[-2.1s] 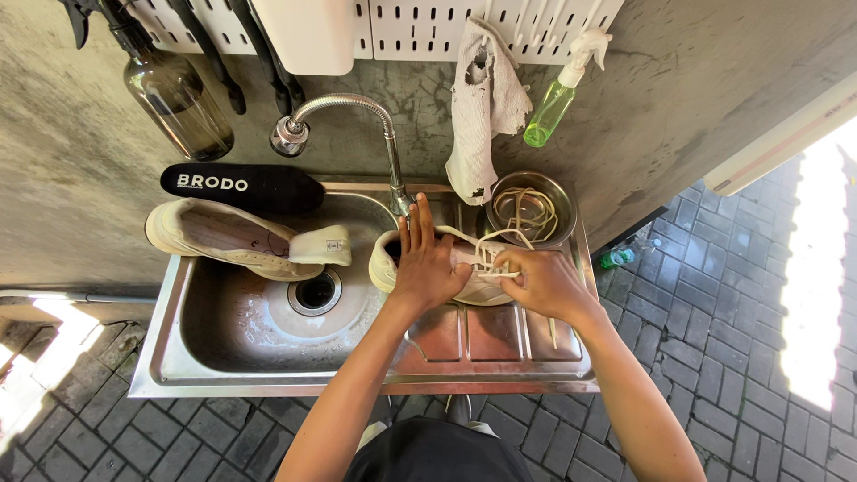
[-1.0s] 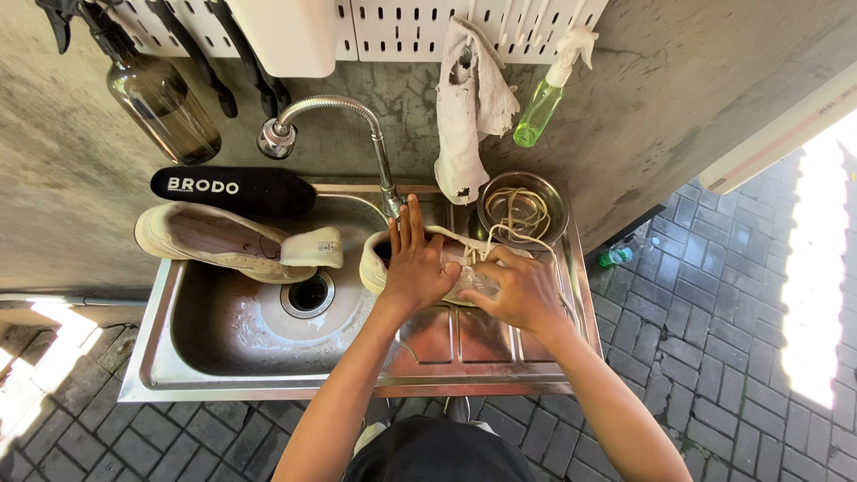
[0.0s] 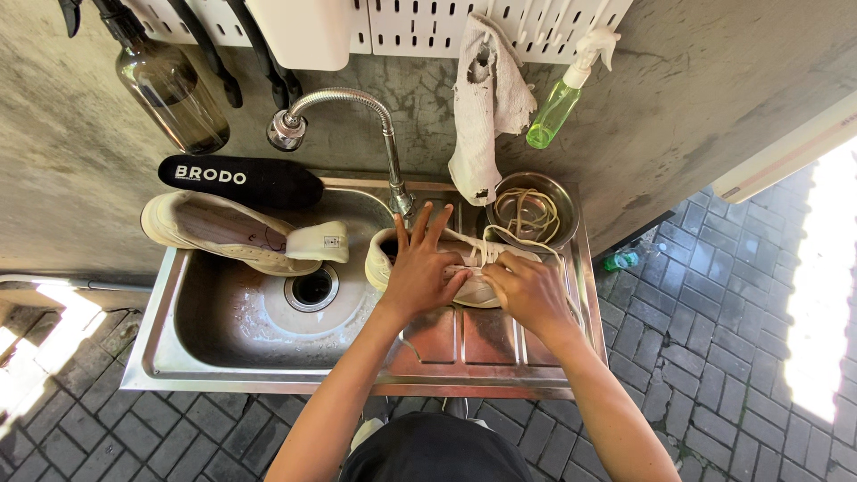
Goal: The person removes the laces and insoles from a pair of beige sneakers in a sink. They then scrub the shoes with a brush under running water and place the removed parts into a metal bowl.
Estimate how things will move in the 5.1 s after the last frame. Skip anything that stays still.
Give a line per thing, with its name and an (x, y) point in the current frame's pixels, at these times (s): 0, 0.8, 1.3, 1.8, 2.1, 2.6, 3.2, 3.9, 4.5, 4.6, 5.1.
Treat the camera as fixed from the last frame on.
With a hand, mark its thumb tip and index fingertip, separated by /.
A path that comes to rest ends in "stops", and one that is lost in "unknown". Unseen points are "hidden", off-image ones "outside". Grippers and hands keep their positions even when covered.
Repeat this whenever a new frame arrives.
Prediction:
white shoelace: (491, 250) (485, 262) (490, 260) (494, 259) (497, 261) (508, 269) (492, 271) (496, 269) (495, 259) (505, 248) (511, 257)
left hand: (470, 275)/(464, 268) (464, 266)/(466, 250) (466, 271)/(465, 241) (465, 274)/(466, 241) unknown
right hand: (480, 283)/(490, 283) (487, 267)/(502, 281) (487, 254)/(483, 261) (504, 240)/(501, 245) (505, 234)/(495, 230) (542, 227)/(532, 250) (494, 249)/(490, 247) (485, 253)/(483, 247) (479, 233)/(481, 244) (514, 210)/(506, 217) (488, 276)/(492, 274)

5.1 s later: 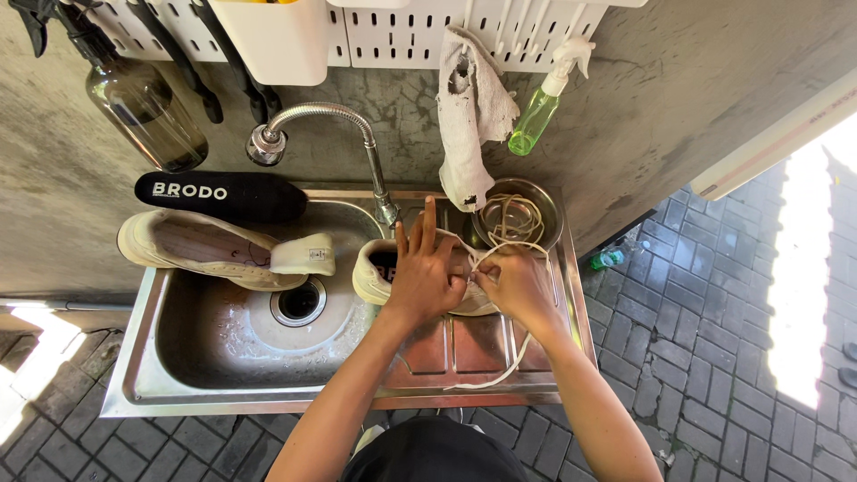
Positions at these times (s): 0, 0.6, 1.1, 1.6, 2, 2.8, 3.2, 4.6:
right hand: (476, 282)/(480, 280) (465, 274)/(474, 273) (484, 266)/(481, 258) (483, 262)/(481, 259) (488, 267)/(489, 272) (491, 251)/(489, 254) (526, 234)/(519, 233) (474, 282)/(485, 294)

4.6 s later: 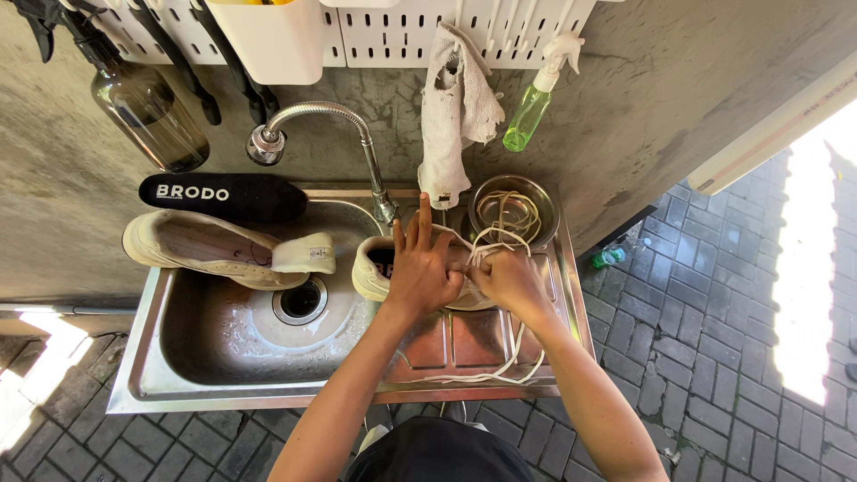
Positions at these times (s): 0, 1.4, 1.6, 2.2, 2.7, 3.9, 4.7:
white shoelace: (493, 260) (503, 273) (502, 269) (490, 265) (506, 271) (500, 286) (504, 264)
left hand: (453, 273)/(452, 239) (462, 262)/(457, 256) (466, 261)/(459, 252) (471, 275)/(461, 268) (467, 273)/(462, 269) (468, 287)/(463, 264) (469, 286)/(465, 259)
right hand: (473, 278)/(484, 289) (535, 226)/(533, 235) (516, 244)/(519, 228) (498, 265)/(477, 238) (533, 230)/(532, 232) (486, 262)/(481, 265) (598, 220)/(592, 215)

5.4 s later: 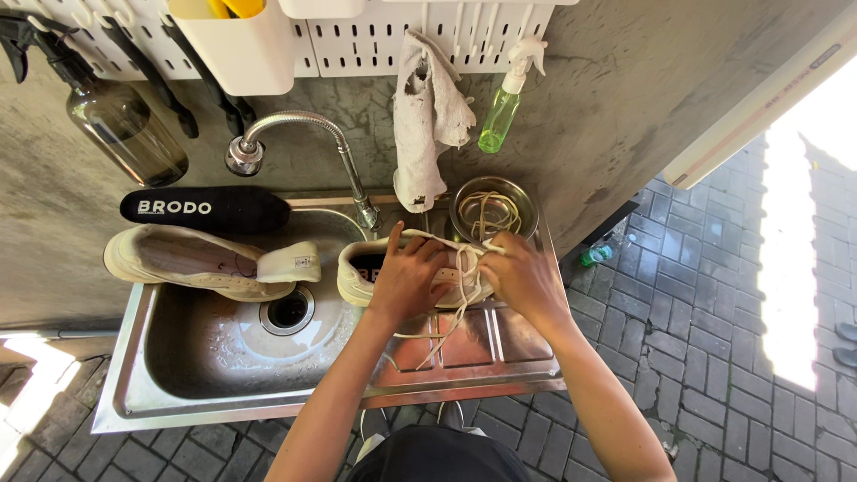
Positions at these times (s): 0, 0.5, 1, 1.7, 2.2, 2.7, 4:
white shoelace: (467, 273) (472, 272) (600, 234) (494, 293) (475, 266) (517, 247) (482, 217)
left hand: (448, 286)/(441, 264) (451, 284)/(458, 242) (451, 287)/(456, 250) (451, 281)/(453, 265) (451, 287)/(456, 261) (450, 288)/(453, 263) (436, 290)/(417, 257)
right hand: (482, 272)/(486, 271) (481, 268)/(489, 271) (659, 190)/(651, 193) (481, 297)/(488, 303) (471, 258)/(465, 251) (498, 226)/(492, 226) (494, 224)/(482, 207)

